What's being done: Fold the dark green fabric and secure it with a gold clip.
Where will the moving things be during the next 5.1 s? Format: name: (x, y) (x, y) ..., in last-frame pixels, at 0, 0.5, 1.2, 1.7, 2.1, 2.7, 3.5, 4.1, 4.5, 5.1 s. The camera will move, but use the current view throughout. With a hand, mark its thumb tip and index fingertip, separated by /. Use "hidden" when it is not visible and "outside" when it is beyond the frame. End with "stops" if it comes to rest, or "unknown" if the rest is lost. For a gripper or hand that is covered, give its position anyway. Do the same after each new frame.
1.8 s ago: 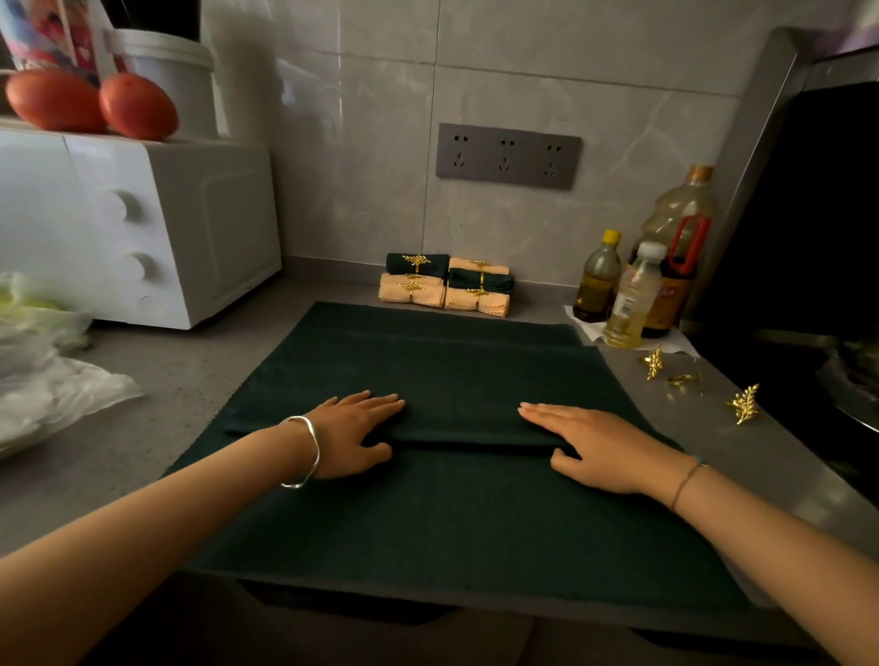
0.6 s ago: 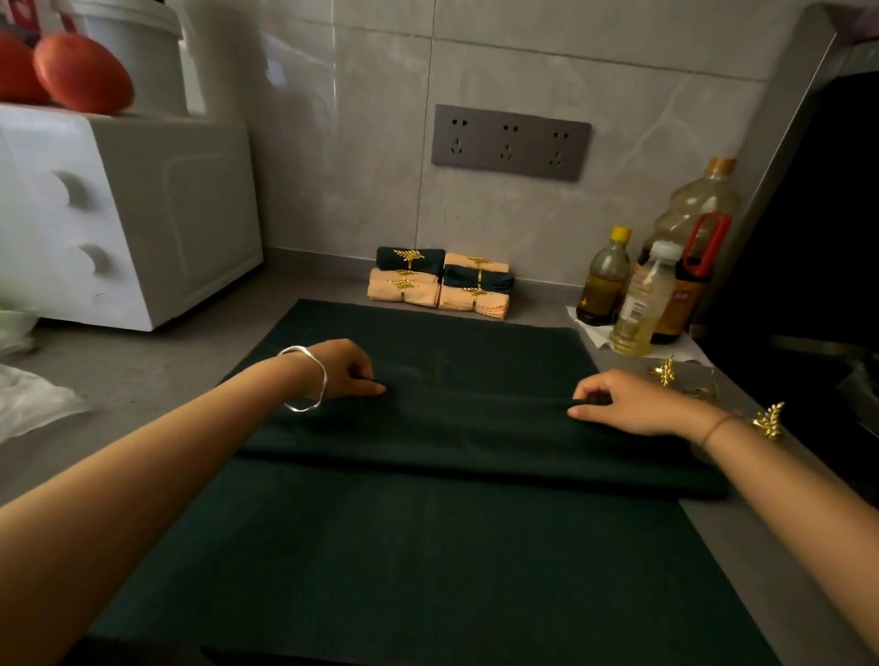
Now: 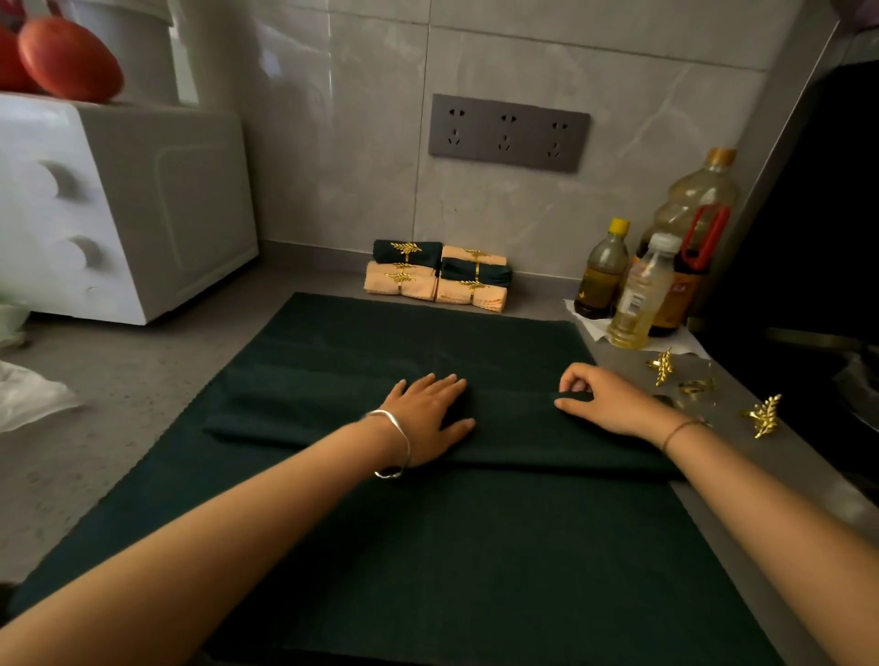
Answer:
dark green cloth napkin: (474, 426) (462, 425) (468, 429) (467, 426) (449, 423) (420, 420) (441, 418) (451, 461) (501, 465) (507, 463)
left hand: (469, 420)/(466, 374) (462, 412)/(457, 377) (461, 414)/(457, 377) (463, 414)/(457, 376) (418, 411)/(401, 369) (310, 380)/(277, 354) (426, 387)/(406, 373) (416, 422)/(410, 401) (462, 451)/(473, 400) (513, 422)/(542, 441)
right hand: (553, 403)/(556, 393) (464, 405)/(466, 374) (618, 421)/(625, 391) (479, 392)/(483, 367) (475, 405)/(482, 375) (472, 403)/(479, 375) (431, 454)/(416, 436) (511, 475)/(494, 472) (562, 497)/(536, 469) (550, 497)/(530, 494)

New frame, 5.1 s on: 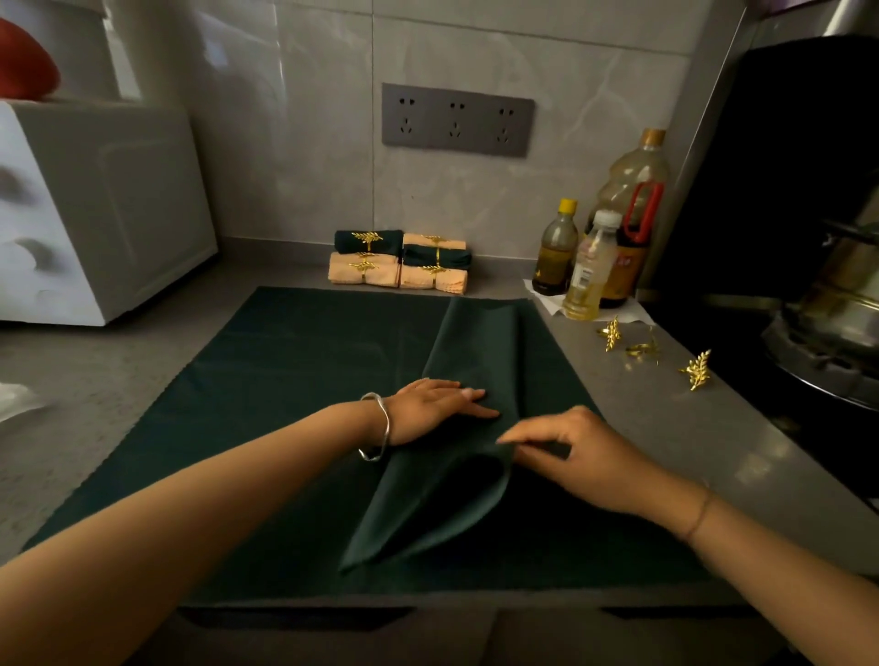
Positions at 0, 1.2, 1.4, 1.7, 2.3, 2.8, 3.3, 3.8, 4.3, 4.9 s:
dark green cloth napkin: (467, 426) (485, 354) (483, 361) (485, 371) (492, 384) (496, 376) (491, 377) (499, 430) (496, 428) (491, 388)
left hand: (472, 390)/(501, 406) (446, 364)/(439, 375) (444, 368)/(437, 379) (446, 374)/(440, 385) (458, 390)/(445, 415) (486, 400)/(492, 356) (498, 450)/(490, 392) (446, 464)/(498, 424) (450, 442)/(474, 409) (453, 400)/(433, 411)
right hand: (504, 450)/(487, 449) (510, 327)/(507, 340) (498, 336)/(508, 362) (516, 388)/(523, 406) (536, 403)/(553, 404) (517, 415)/(505, 374) (523, 433)/(502, 383) (544, 516)/(507, 443) (555, 468)/(522, 434) (531, 398)/(537, 385)

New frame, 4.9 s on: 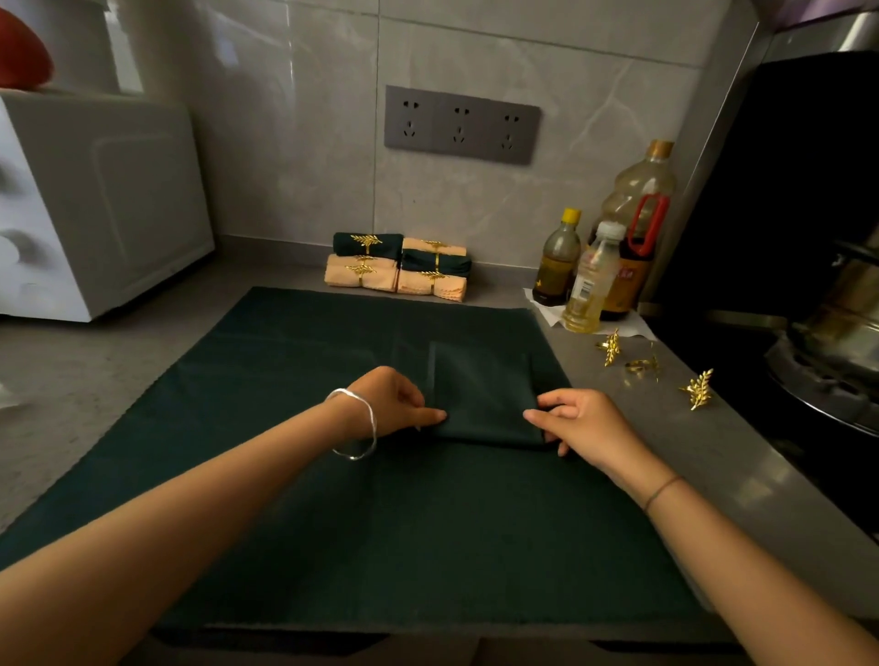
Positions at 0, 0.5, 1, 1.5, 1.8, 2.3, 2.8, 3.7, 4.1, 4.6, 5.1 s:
dark green cloth napkin: (483, 401) (480, 403) (480, 410) (494, 412) (495, 414) (493, 408) (499, 431) (502, 414) (507, 414) (497, 414) (510, 416)
left hand: (444, 413)/(422, 423) (456, 361)/(456, 367) (480, 392)/(479, 362) (484, 413)/(489, 378) (482, 450)/(483, 393) (449, 436)/(476, 394) (459, 448)/(483, 407) (468, 398)/(457, 370) (489, 390)/(490, 390) (491, 395)/(499, 375) (479, 428)/(503, 397)
right hand: (525, 412)/(532, 399) (513, 393)/(528, 368) (481, 385)/(483, 359) (510, 423)/(491, 389) (526, 461)/(513, 400) (534, 449)/(514, 398) (569, 468)/(530, 438) (540, 415)/(545, 431) (537, 414)/(558, 416) (510, 427)/(500, 385) (551, 439)/(531, 406)

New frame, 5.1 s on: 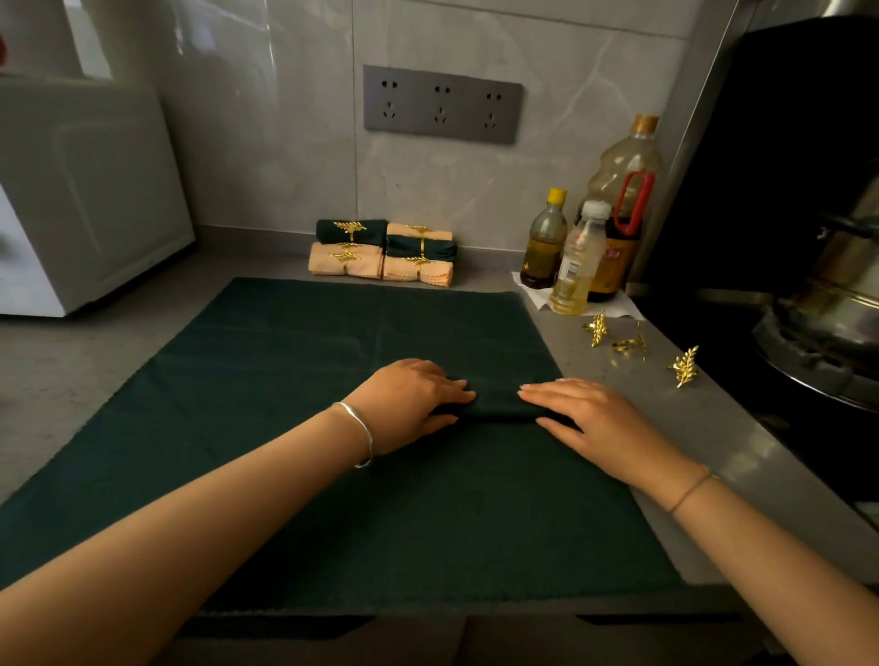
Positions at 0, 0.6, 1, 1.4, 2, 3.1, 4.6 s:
dark green cloth napkin: (494, 398) (499, 434) (490, 425) (487, 412) (514, 411) (530, 386) (457, 341)
gold leaf clip: (684, 367) (684, 367) (684, 367) (684, 367) (684, 367) (684, 367) (486, 334)
left hand: (463, 411)/(487, 380) (480, 438)/(511, 403) (442, 432)/(450, 412) (440, 394)/(448, 390) (491, 413)/(515, 387) (532, 391)/(533, 379) (458, 346)/(458, 321)
right hand: (536, 420)/(515, 388) (530, 457)/(512, 427) (539, 439)/(527, 421) (534, 409)/(528, 398) (530, 399)/(521, 387) (558, 399)/(558, 375) (490, 343)/(494, 327)

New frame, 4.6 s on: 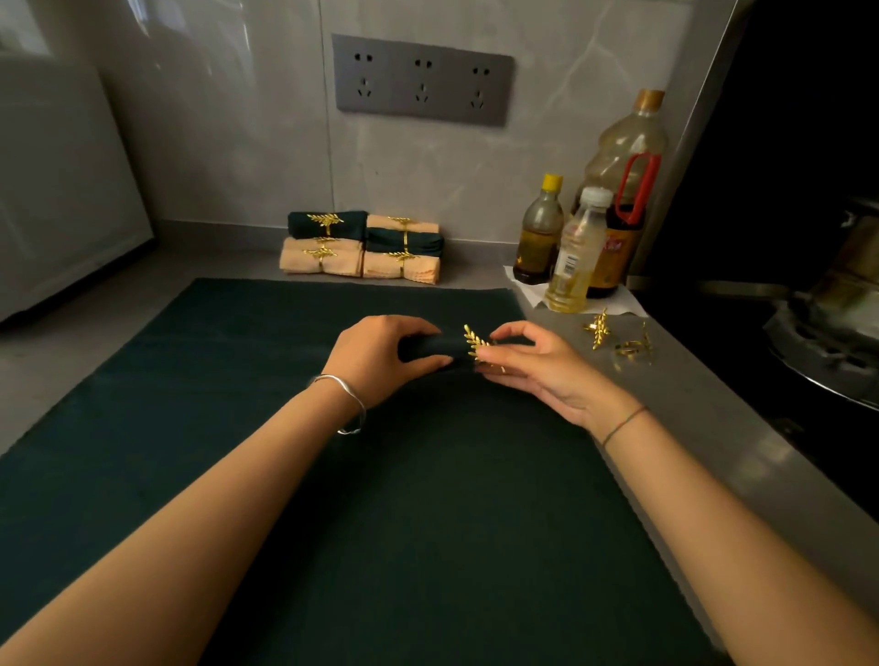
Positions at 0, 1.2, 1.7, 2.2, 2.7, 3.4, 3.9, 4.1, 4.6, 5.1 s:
dark green cloth napkin: (442, 350) (441, 360) (439, 361) (440, 361) (450, 380) (444, 378) (449, 379) (444, 365) (312, 203) (314, 230)
gold leaf clip: (475, 343) (464, 355) (456, 353) (449, 354) (443, 369) (447, 368) (449, 362) (444, 349) (310, 190) (314, 218)
left hand: (443, 357)/(444, 327) (455, 373)/(455, 345) (453, 374)/(458, 334) (464, 378)/(458, 341) (446, 403)/(446, 349) (439, 400)/(435, 361) (400, 370)/(396, 366) (394, 364)/(396, 347) (268, 224)/(286, 196) (282, 250)/(289, 223)
right hand: (479, 353)/(485, 334) (481, 345)/(467, 335) (480, 365)/(470, 340) (482, 367)/(477, 340) (503, 395)/(503, 369) (440, 395)/(436, 358) (503, 390)/(500, 359) (498, 378)/(500, 346) (363, 234)/(371, 196) (349, 248)/(354, 212)

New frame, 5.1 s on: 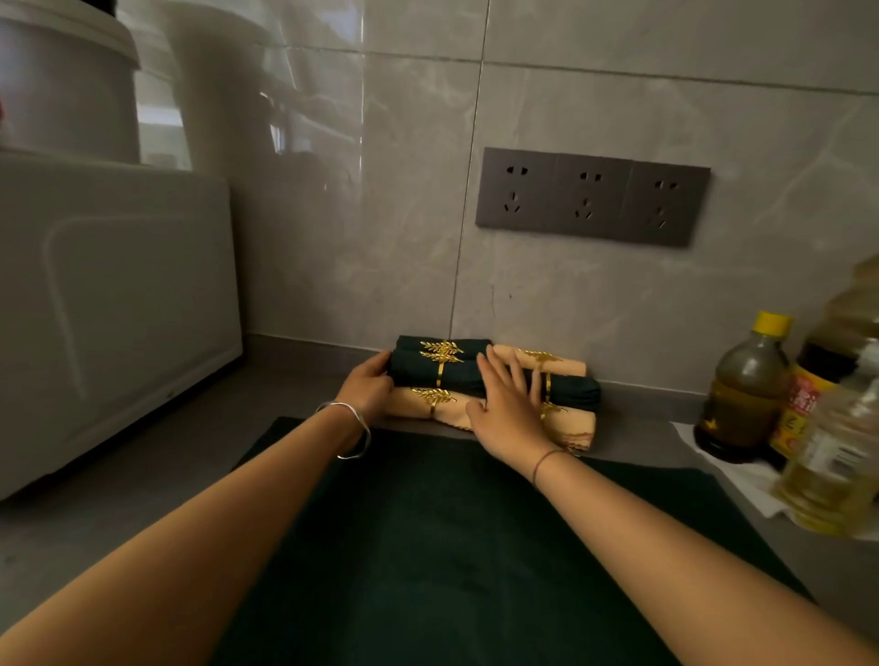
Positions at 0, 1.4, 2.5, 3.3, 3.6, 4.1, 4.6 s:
dark green cloth napkin: (460, 563) (460, 563) (485, 577) (495, 610) (490, 609) outside (514, 636)

